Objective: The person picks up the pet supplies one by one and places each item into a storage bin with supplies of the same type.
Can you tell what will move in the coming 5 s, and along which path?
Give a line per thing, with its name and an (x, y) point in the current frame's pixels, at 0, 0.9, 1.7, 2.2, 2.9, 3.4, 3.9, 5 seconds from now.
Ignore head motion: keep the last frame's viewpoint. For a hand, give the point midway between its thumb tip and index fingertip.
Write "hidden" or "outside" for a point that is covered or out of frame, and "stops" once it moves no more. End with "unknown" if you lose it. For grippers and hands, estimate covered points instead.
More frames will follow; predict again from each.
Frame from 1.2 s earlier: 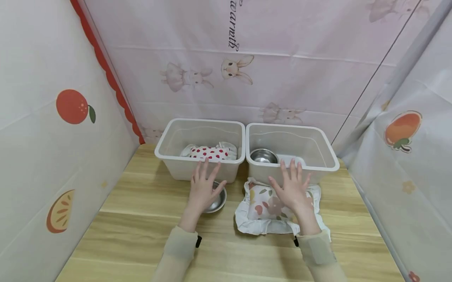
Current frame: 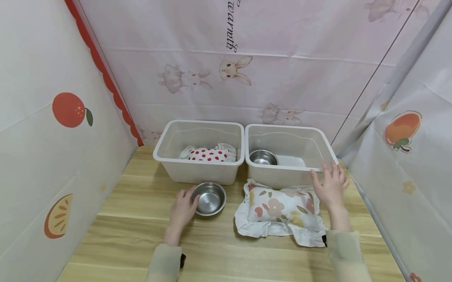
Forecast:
right hand: (314, 166) (323, 161) stops

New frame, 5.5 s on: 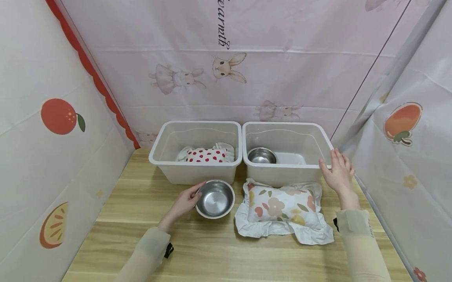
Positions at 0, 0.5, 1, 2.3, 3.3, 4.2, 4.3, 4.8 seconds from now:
stainless steel pet bowl: (215, 199) (218, 197) (222, 195) (230, 190) (235, 183) (239, 177) (240, 176) (245, 173)
left hand: (201, 187) (205, 185) (209, 183) (216, 176) (221, 169) (224, 163) (224, 162) (229, 159)

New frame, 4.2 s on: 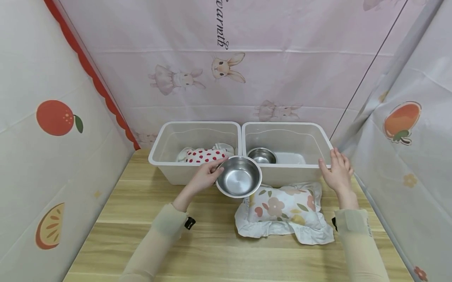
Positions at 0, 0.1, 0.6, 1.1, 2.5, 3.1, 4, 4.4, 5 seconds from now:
stainless steel pet bowl: (239, 177) (239, 176) (244, 173) (248, 169) (259, 161) (266, 158) (275, 149) (277, 147) (284, 143)
left hand: (223, 163) (224, 162) (228, 159) (233, 155) (243, 147) (250, 143) (260, 134) (261, 132) (269, 128)

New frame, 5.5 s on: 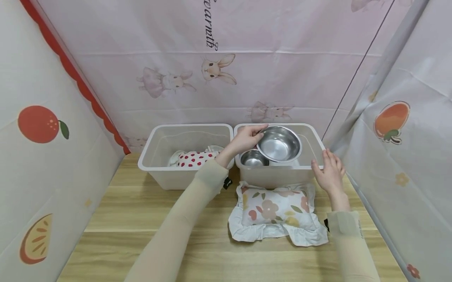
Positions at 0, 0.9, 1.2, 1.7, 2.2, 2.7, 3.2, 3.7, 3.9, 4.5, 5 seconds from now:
stainless steel pet bowl: (279, 144) (286, 136) (287, 134) (290, 133) (292, 130) (291, 128) (292, 125) stops
left hand: (263, 129) (271, 122) (272, 120) (276, 119) (277, 116) (276, 115) stops

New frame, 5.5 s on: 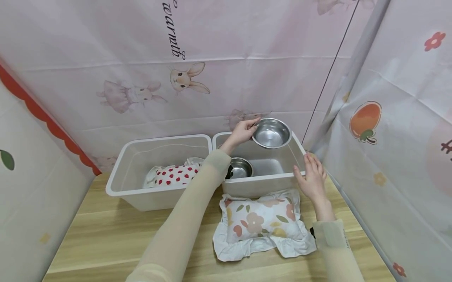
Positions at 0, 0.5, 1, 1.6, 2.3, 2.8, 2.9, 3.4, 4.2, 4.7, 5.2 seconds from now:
stainless steel pet bowl: (271, 133) (270, 135) (271, 138) (270, 141) (271, 144) (272, 147) (272, 148) (273, 151) (273, 159) (272, 160) (270, 164)
left hand: (256, 122) (255, 125) (256, 128) (255, 131) (258, 135) (259, 137) (259, 137) (261, 141) (261, 148) (261, 150) (259, 154)

